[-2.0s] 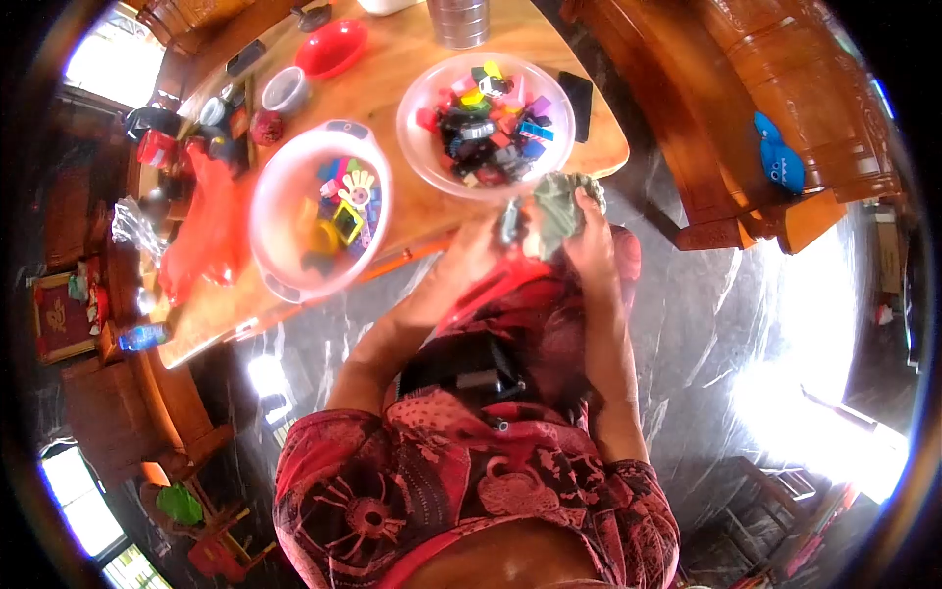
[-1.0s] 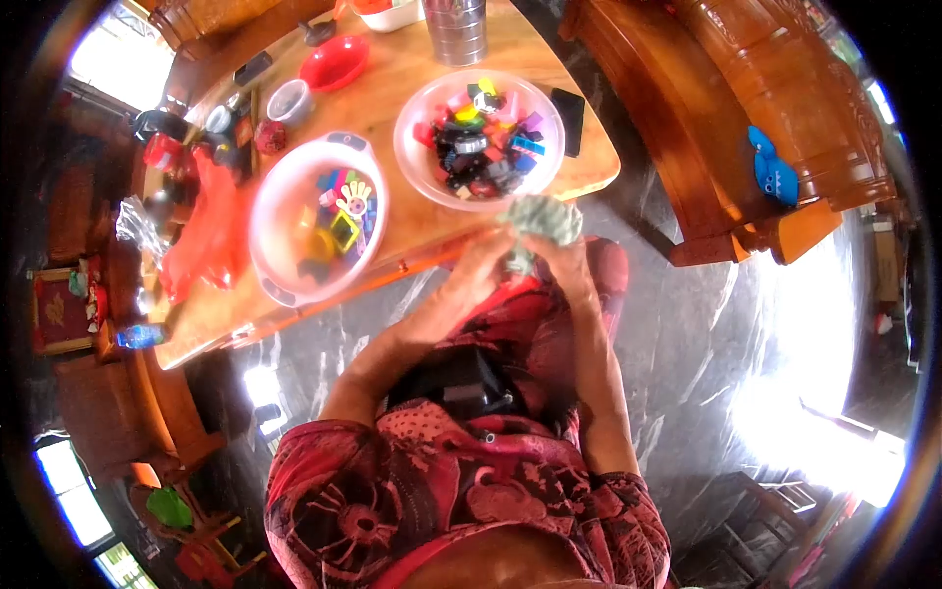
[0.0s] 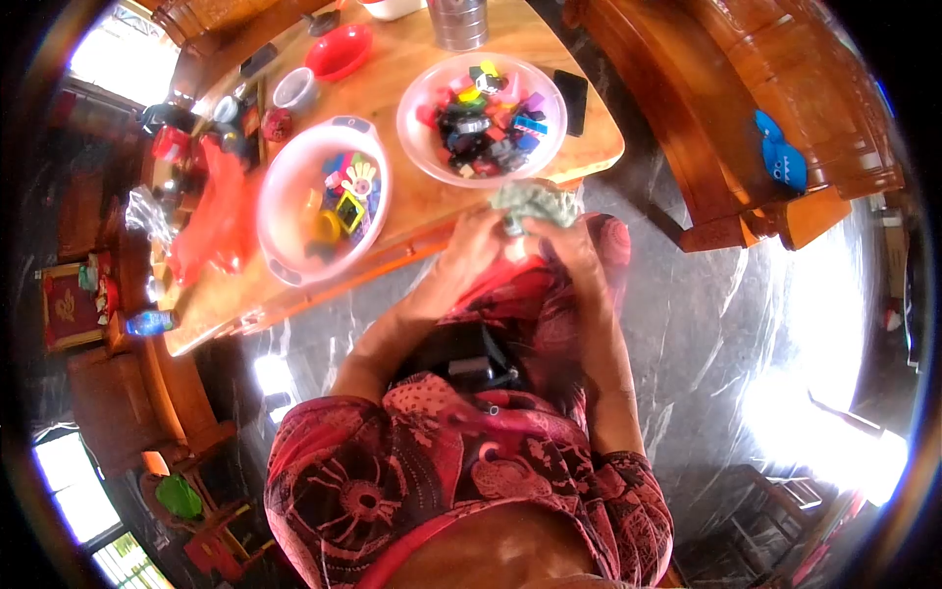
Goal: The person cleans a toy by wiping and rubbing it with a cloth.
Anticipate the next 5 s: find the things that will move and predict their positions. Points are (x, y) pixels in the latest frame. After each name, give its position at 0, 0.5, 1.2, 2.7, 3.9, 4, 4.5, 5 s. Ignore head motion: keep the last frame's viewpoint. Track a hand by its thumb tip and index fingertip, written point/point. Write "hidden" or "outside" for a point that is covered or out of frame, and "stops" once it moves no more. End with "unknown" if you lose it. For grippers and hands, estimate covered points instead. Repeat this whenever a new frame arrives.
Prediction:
grey-green cloth: (533, 205) (532, 203) (551, 192) (524, 225) (530, 224) (534, 225) (546, 229) (528, 226)
left hand: (504, 209)/(513, 204) (504, 209)/(509, 202) (494, 199)/(510, 208) (524, 216)/(536, 214) (505, 209)/(517, 212) (514, 215)/(523, 214) (537, 240)/(531, 241) (510, 221)/(517, 219)
right hand: (531, 216)/(533, 187) (525, 214)/(531, 189) (580, 200)/(554, 182) (528, 238)/(532, 200) (520, 239)/(527, 209) (525, 236)/(531, 210) (548, 226)/(539, 208) (518, 258)/(527, 209)

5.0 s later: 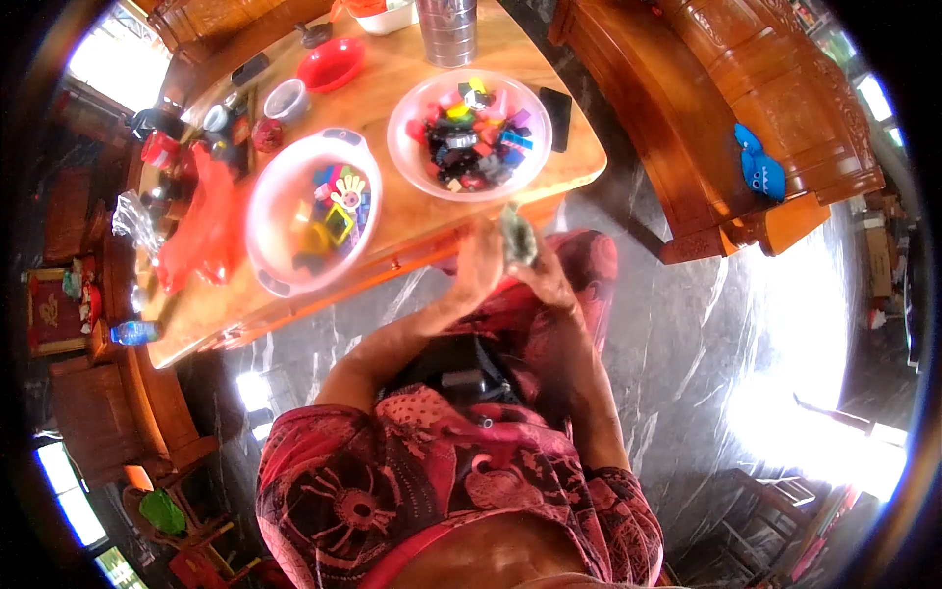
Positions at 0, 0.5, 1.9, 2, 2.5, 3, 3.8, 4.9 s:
grey-green cloth: (517, 237) (533, 241) (543, 238) (540, 236) (529, 240) (547, 236) stops
left hand: (499, 232)/(505, 231) (523, 252)/(528, 248) (517, 235)/(523, 235) (510, 231)/(518, 235) (508, 228)/(520, 235) (506, 239)/(517, 244) (527, 261)/(528, 251) (527, 265)/(522, 260)
right hand: (507, 267)/(515, 221) (533, 242)/(527, 230) (552, 238)/(541, 219) (548, 244)/(538, 217) (518, 252)/(521, 228) (551, 236)/(545, 217) (540, 236)/(537, 222) (541, 240)/(538, 227)

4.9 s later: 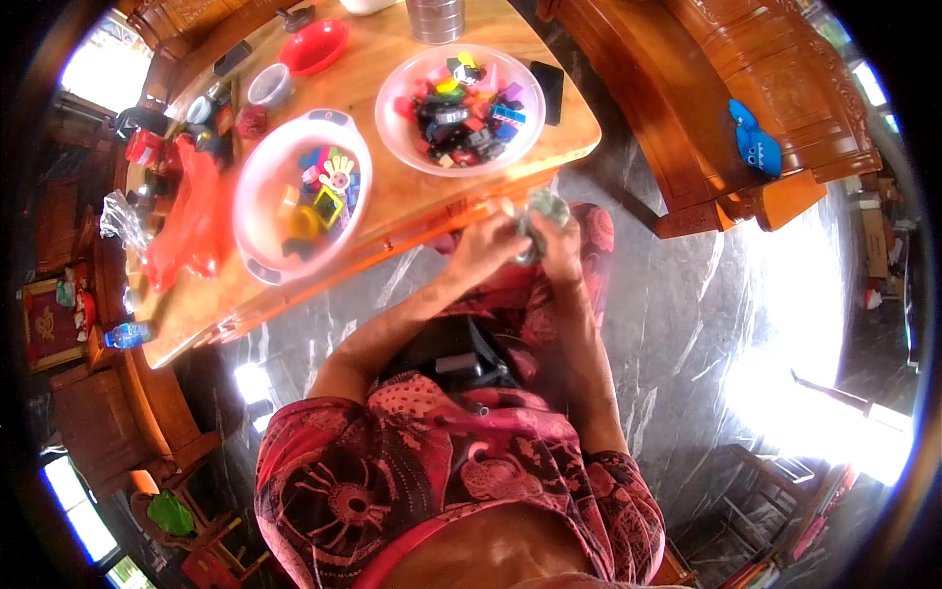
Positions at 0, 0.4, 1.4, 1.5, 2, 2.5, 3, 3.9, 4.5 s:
grey-green cloth: (545, 212) (522, 220) (533, 214) (526, 215) (540, 214) (541, 220) (551, 212) (537, 213) (549, 212)
small grey-white toy: (521, 224) (513, 221) (490, 214) (487, 211) (504, 212) (512, 220) (520, 229) (516, 222) (513, 217)
left hand: (524, 240)/(519, 235) (494, 216)/(501, 215) (492, 216)/(497, 206) (489, 214)/(495, 202) (509, 215)/(508, 216) (515, 233)/(508, 221) (515, 235)/(515, 219) (507, 235)/(508, 221) (512, 223)/(511, 212)
right hand: (538, 213)/(535, 200) (513, 241)/(514, 202) (532, 218)/(526, 202) (520, 225)/(517, 207) (529, 213)/(530, 198) (546, 217)/(538, 201) (534, 212)/(537, 201) (520, 224)/(525, 201) (545, 205)/(546, 194)

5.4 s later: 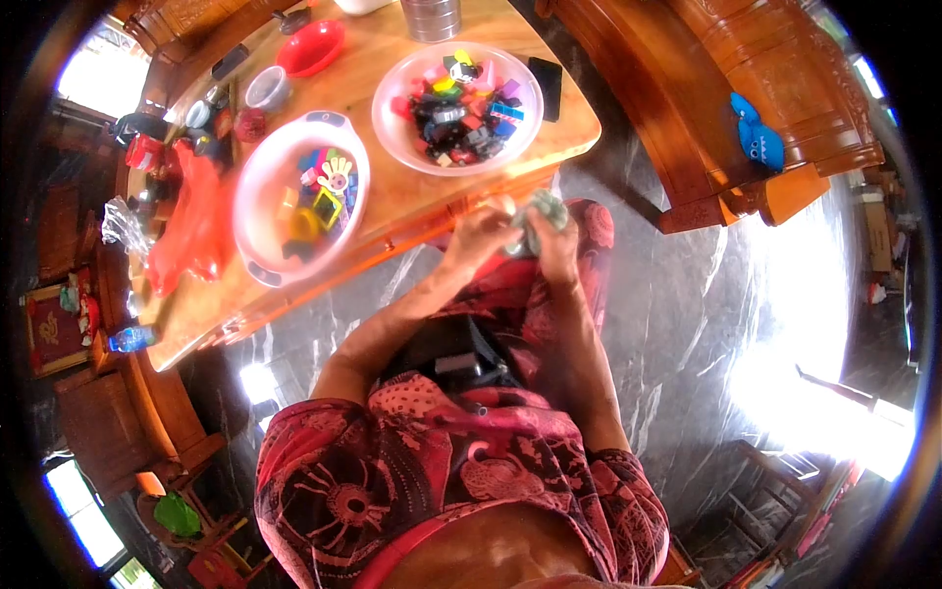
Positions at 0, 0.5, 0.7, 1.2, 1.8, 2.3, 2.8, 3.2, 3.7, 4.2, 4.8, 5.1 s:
small grey-white toy: (515, 219) (508, 231) (504, 236) (516, 242) (511, 237) (506, 233) (514, 238) (509, 232) (502, 225) (495, 217) (502, 216) (504, 226)
left hand: (519, 230)/(516, 224) (499, 214)/(508, 217) (505, 216)/(511, 219) (515, 228)/(521, 221) (501, 218)/(508, 219) (504, 216)/(510, 218) (513, 227)/(516, 223) (510, 233)/(507, 215) (513, 234)/(513, 221) (488, 210)/(497, 200) (506, 227)/(508, 209) (508, 230)/(509, 215)
right hand: (533, 211)/(532, 196) (509, 235)/(516, 203) (518, 228)/(522, 201) (537, 212)/(535, 197) (515, 232)/(519, 204) (523, 219)/(525, 201) (538, 213)/(534, 199) (521, 225)/(522, 204) (528, 213)/(529, 200) (539, 220)/(530, 203) (530, 213)/(532, 198) (535, 213)/(527, 200)

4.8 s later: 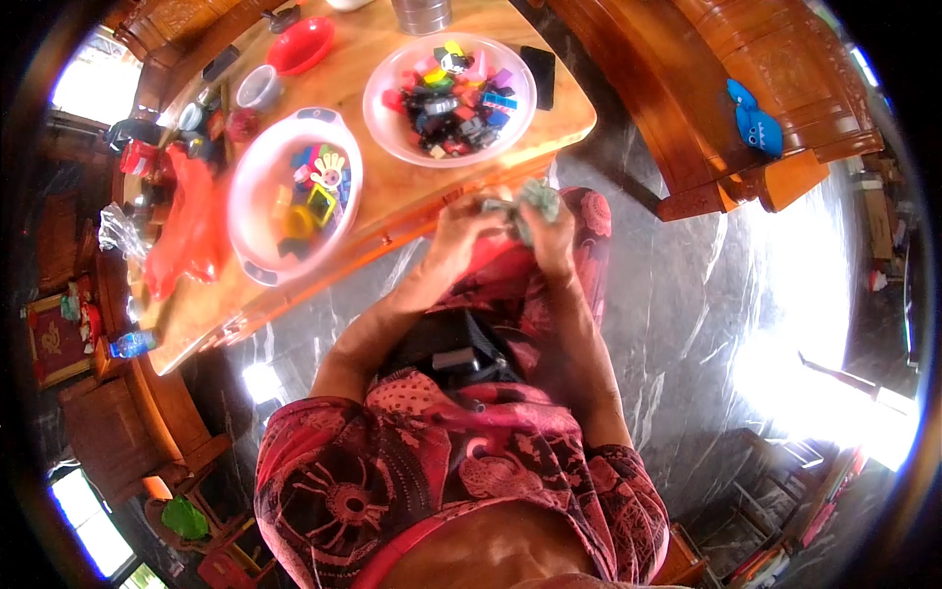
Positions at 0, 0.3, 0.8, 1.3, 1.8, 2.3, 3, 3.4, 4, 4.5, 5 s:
grey-green cloth: (537, 203) (529, 204) (531, 202) (537, 199) (534, 202) (533, 203) (540, 203) (525, 211) (536, 210) (510, 215) (532, 210)
small grey-white toy: (496, 206) (499, 216) (503, 223) (500, 213) (498, 218) (505, 217) (511, 208) (509, 220) (506, 236) hidden hidden
left hand: (501, 217)/(502, 198) (503, 220)/(503, 204) (508, 227)/(512, 208) (500, 217)/(500, 203) (501, 222)/(499, 206) (497, 224)/(505, 205) (510, 219)/(504, 210) (496, 213)/(502, 207) (507, 216)/(508, 219) (492, 210)/(497, 204) (505, 210)/(508, 216)
right hand: (525, 202)/(526, 187) (529, 202)/(522, 189) (517, 213)/(516, 195) (525, 203)/(525, 186) (524, 208)/(527, 187) (516, 211)/(520, 190) (532, 203)/(537, 188) (511, 223)/(513, 195) (534, 204)/(527, 192) (499, 234)/(501, 201) (523, 204)/(522, 193)

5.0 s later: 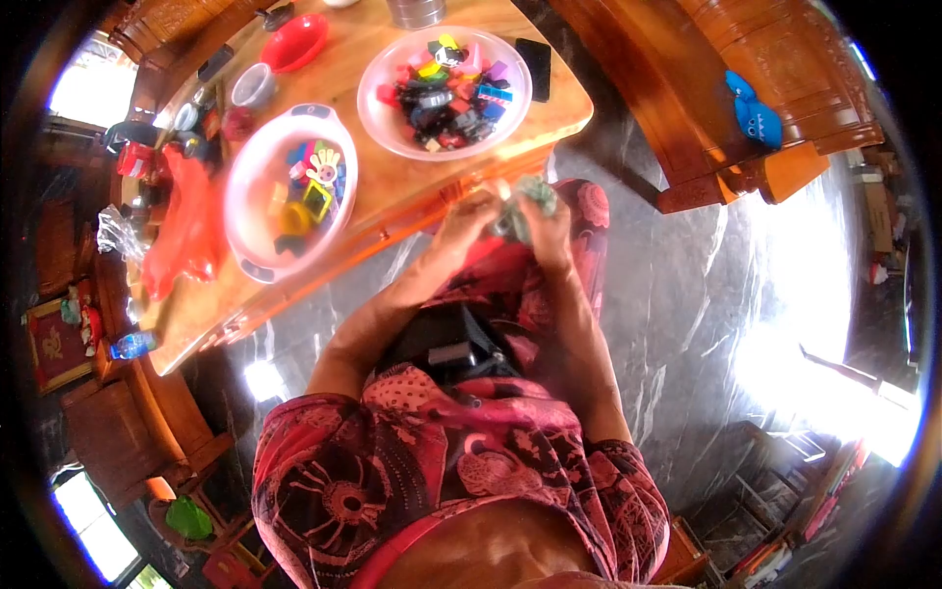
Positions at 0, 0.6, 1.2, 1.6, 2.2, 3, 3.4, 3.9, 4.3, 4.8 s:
grey-green cloth: (528, 202) (514, 203) (532, 199) (517, 197) (519, 202) (516, 205) (535, 204) (539, 197) (503, 201) (521, 213)
left hand: (501, 202)/(504, 209) (486, 200)/(491, 197) (496, 205)/(501, 200) (494, 203)/(495, 205) (492, 194)/(500, 199) (485, 198)/(497, 195) (496, 200)/(507, 200) (492, 201)/(496, 203) (483, 196)/(490, 194) (497, 217)/(499, 214)
right hand: (519, 196)/(518, 185) (492, 226)/(503, 191) (523, 193)/(517, 185) (508, 203)/(520, 174) (506, 206)/(515, 185) (506, 215)/(512, 180) (520, 198)/(523, 184) (531, 198)/(539, 180) (493, 212)/(501, 187) (530, 201)/(522, 187)

